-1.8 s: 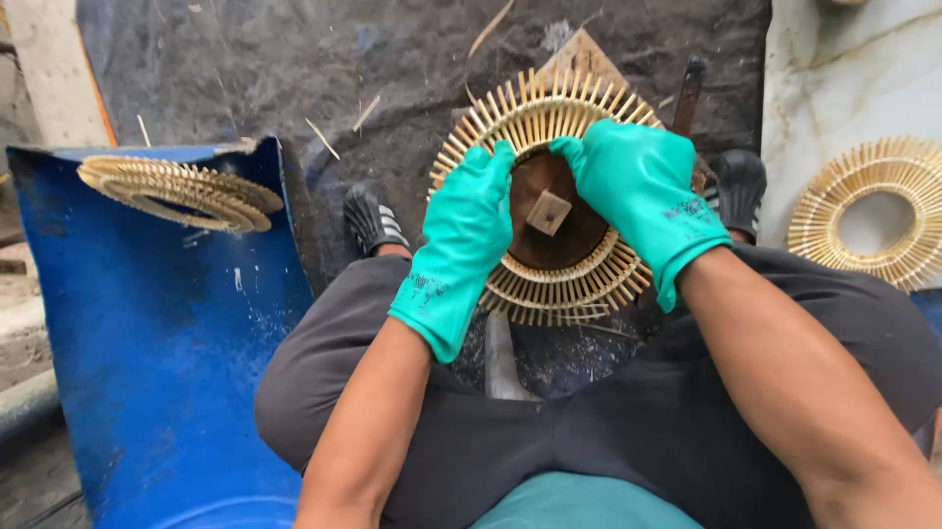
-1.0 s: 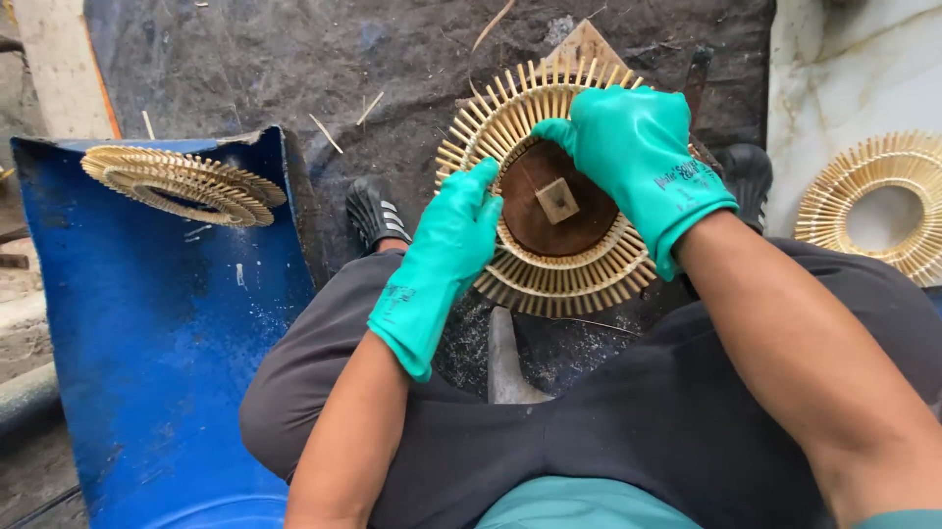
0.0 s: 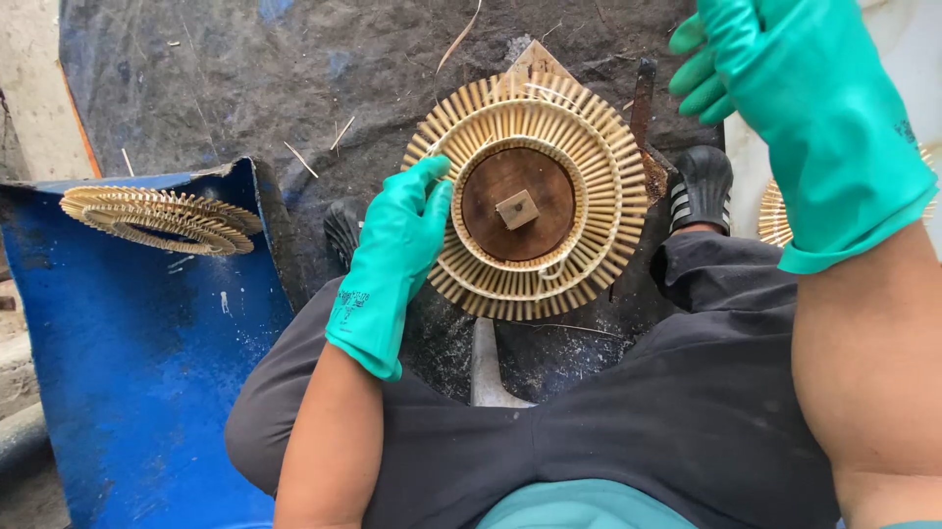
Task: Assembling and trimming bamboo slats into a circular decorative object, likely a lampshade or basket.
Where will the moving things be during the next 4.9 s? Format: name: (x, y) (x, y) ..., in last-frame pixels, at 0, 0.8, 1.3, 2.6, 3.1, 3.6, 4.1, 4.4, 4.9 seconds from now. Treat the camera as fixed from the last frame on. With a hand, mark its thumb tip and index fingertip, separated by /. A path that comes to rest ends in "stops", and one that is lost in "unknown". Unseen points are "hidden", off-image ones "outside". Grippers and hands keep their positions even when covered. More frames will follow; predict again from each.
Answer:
left hand: (447, 191)/(438, 164) (484, 174)/(485, 133) (466, 206)/(452, 163) (464, 178)/(453, 137) (445, 185)/(461, 146) (468, 189)/(458, 146) (439, 190)/(441, 162) (497, 274)/(484, 230) (453, 288)/(494, 250)
right hand: outside/(689, 41) (508, 141)/(545, 141) (556, 109)/(608, 130) (568, 194)/(616, 240) (553, 160)/(588, 172) (532, 143)/(581, 149) (584, 92)/(625, 108) (664, 31)/(679, 72) (702, 32)/(701, 44)

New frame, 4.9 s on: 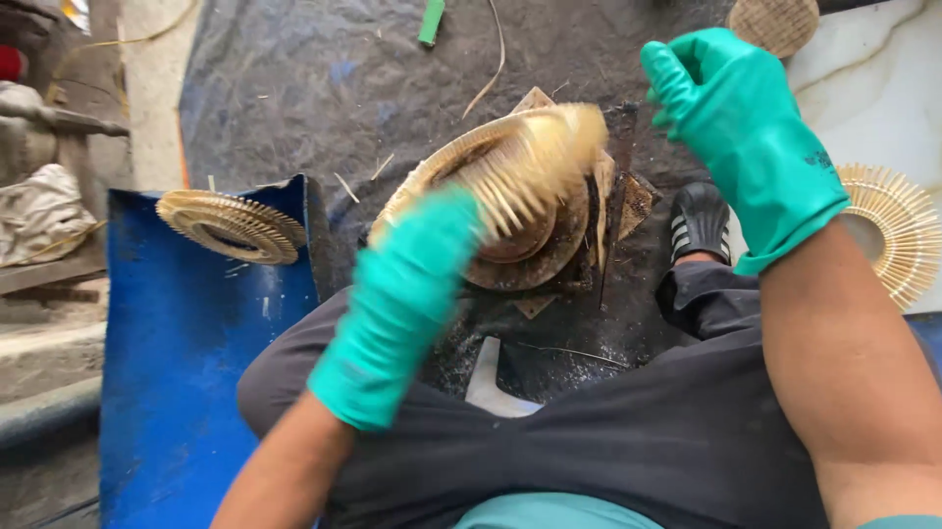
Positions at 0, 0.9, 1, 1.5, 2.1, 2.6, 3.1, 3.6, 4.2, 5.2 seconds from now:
woven bamboo slat ring: (493, 179) (505, 189) (501, 191) (503, 198) (426, 174) (515, 198) (522, 217) (514, 222) (524, 215) (524, 214)
round brown wooden disc mold: (523, 238) (523, 238) (523, 238) (513, 197) (513, 187) (507, 209) (516, 221) (514, 227) (519, 221) (519, 215)
left hand: (442, 247)/(472, 209) (444, 203)/(401, 162) (514, 235)/(484, 151) (525, 243)/(510, 166) (430, 191)/(440, 157) (396, 184)/(426, 200) (429, 236)/(409, 251) (513, 208)/(456, 162) (524, 206)/(475, 146) (516, 202)/(467, 144)
right hand: (648, 54)/(658, 68) (577, 166)/(610, 171) (572, 165)/(605, 171) (587, 165)/(623, 164) (597, 102)/(580, 119) (614, 129)/(603, 161) (621, 91)/(622, 109) (535, 156)/(569, 165) (527, 144)/(568, 147) (562, 107)/(585, 128)

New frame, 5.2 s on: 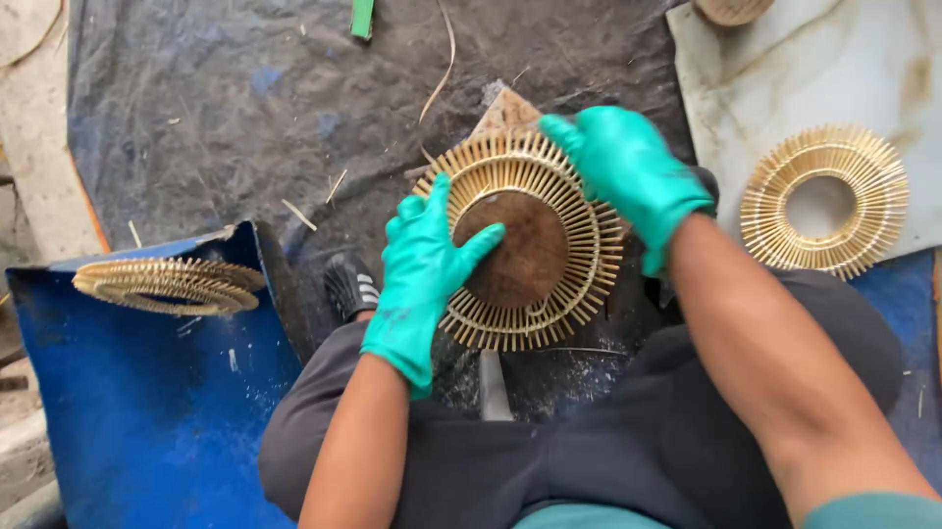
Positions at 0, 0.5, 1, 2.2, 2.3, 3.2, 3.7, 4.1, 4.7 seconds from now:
left hand: (504, 230)/(439, 171) (480, 227)/(401, 162) (512, 238)/(449, 155) (519, 232)/(455, 158) (522, 227)/(455, 152) (494, 248)/(425, 217) (499, 248)/(434, 191) (420, 217)/(420, 218) (489, 219)/(429, 177)
right hand: (542, 124)/(566, 140) (582, 169)/(601, 208) (546, 160)/(588, 165) (526, 149)/(571, 152) (524, 140)/(574, 141) (541, 163)/(574, 182) (519, 155)/(556, 158) (722, 26)/(710, 87) (569, 104)/(607, 123)

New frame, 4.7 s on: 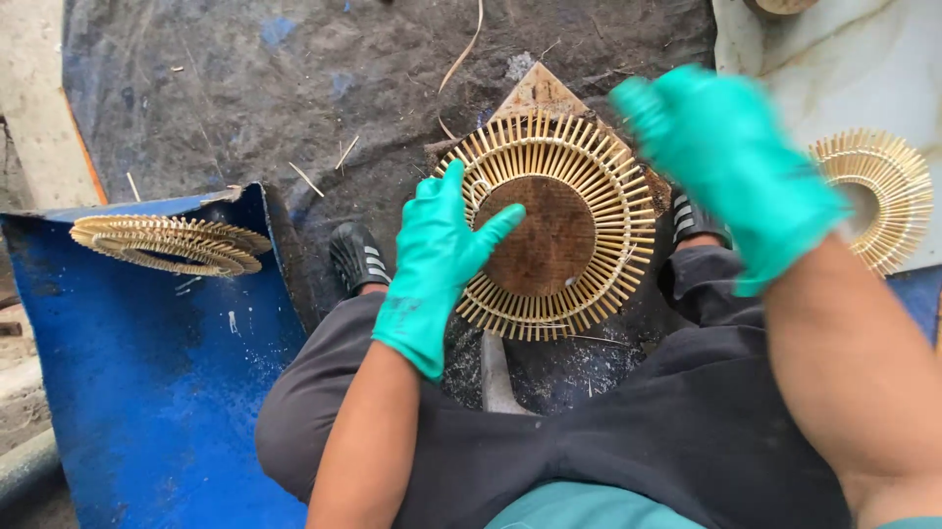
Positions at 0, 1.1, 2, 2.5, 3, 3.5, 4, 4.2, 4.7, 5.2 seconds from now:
woven bamboo slat ring: (540, 226) (547, 219) (539, 205) (532, 194) (536, 221) (536, 221) (536, 221) (536, 221) (525, 194) (526, 188)
round brown wooden disc mold: (536, 234) (545, 228) (545, 216) (544, 201) (552, 267) (552, 267) (552, 267) (552, 267) (532, 204) (536, 198)
long dark machete knife: (666, 110) (666, 110) (666, 110) (725, 181) (640, 311) outside (741, 234) (782, 207) (737, 191) outside
flat bamboo stick: hidden hidden hidden (676, 150) (602, 248) (606, 235) (608, 245) (654, 206) (660, 200) (789, 230)
left hand: (516, 209)/(454, 159) (531, 227)/(459, 153) (534, 211)/(473, 136) (535, 219)/(479, 135) (561, 183)/(563, 178) (532, 203)/(540, 184) (578, 236)/(596, 207) (557, 228)/(523, 170) (545, 251)/(513, 151) (549, 240)/(519, 146)
right hand: (620, 92)/(654, 116) (585, 148)/(629, 156) (679, 159)/(701, 181) (675, 189)/(669, 206) (665, 311)/(660, 319) (786, 258)/(788, 190) (644, 243)/(631, 229) (683, 215)/(679, 214) (683, 199)/(696, 196) (836, 245)/(748, 232)

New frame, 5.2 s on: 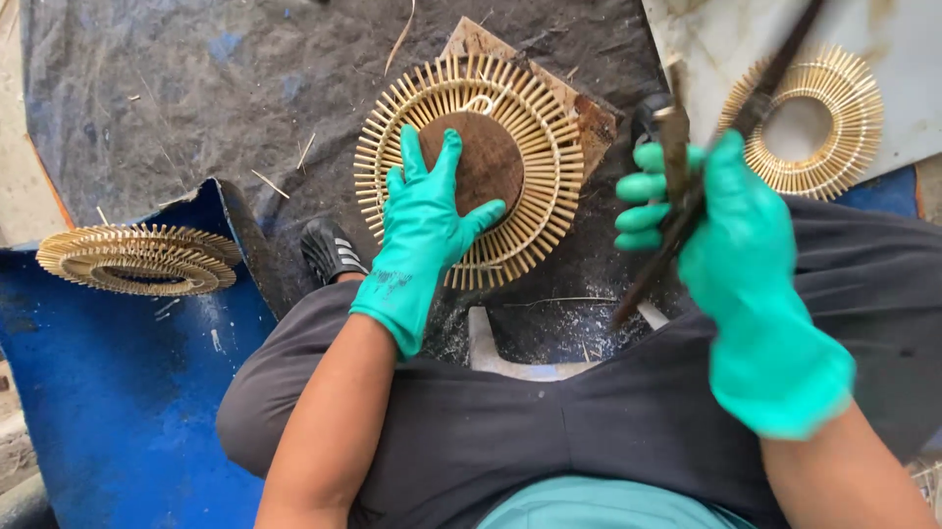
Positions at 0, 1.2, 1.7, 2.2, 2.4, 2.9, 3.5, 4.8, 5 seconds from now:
woven bamboo slat ring: (468, 172) (471, 163) (469, 167) (464, 166) (465, 166) (465, 169) (462, 171) (461, 153) (468, 155)
round brown wooden disc mold: (465, 169) (471, 162) (467, 165) (463, 164) (462, 164) (460, 170) (459, 170) (463, 149) (470, 149)
long dark machete knife: (736, 132) (628, 311) (718, 140) (614, 104) (663, 243) (606, 311) (713, 114) (622, 92) (646, 87)
flat bamboo stick: (674, 147) (608, 286) (636, 181) (604, 163) (652, 193) (591, 282) (626, 152) (611, 140) (626, 128)
left hand: (499, 217)/(456, 137) (506, 210)/(454, 134) (505, 204)/(438, 128) (501, 207)/(446, 126) (503, 206)/(443, 128) (505, 205)/(446, 127) (488, 220)/(460, 136) (499, 206)/(442, 121) (494, 210)/(463, 119)
right hand: (709, 146)/(648, 161) (611, 287)/(572, 309) (664, 172)/(660, 183) (595, 161)/(618, 159) (665, 196)/(609, 227) (614, 277)/(567, 295) (661, 139)/(651, 151) (600, 143)/(633, 144) (616, 128)/(640, 128)

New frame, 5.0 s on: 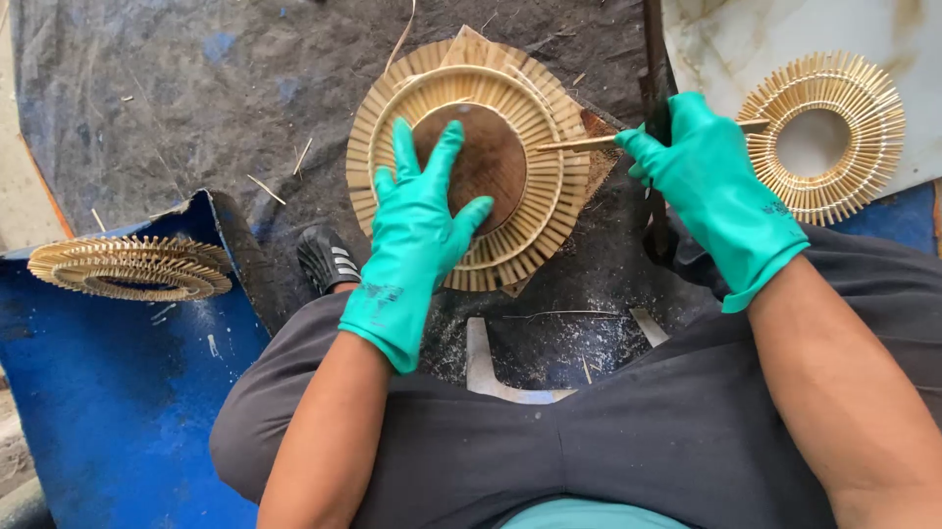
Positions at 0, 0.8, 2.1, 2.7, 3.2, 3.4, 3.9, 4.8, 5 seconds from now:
long dark machete knife: (655, 96) (664, 101) (653, 119) (786, 302) (743, 318) (755, 318) (802, 150) (757, 208) (785, 212)
flat bamboo stick: (633, 138) (645, 143) (622, 183) (588, 239) (575, 263) (577, 254) (638, 181) (583, 221) (601, 208)
left hand: (493, 222)/(461, 127) (499, 236)/(475, 135) (506, 234)/(470, 137) (501, 228)/(474, 134) (498, 227)/(474, 136) (495, 227)/(475, 133) (498, 232)/(465, 149) (494, 235)/(467, 144) (488, 241)/(473, 152)
right hand: (622, 139)/(647, 139) (631, 149)/(655, 146) (620, 182)/(639, 178) (630, 251)/(618, 226) (594, 275)/(591, 251) (598, 268)/(589, 246) (660, 186)/(665, 184) (606, 214)/(602, 205) (627, 205)/(622, 191)

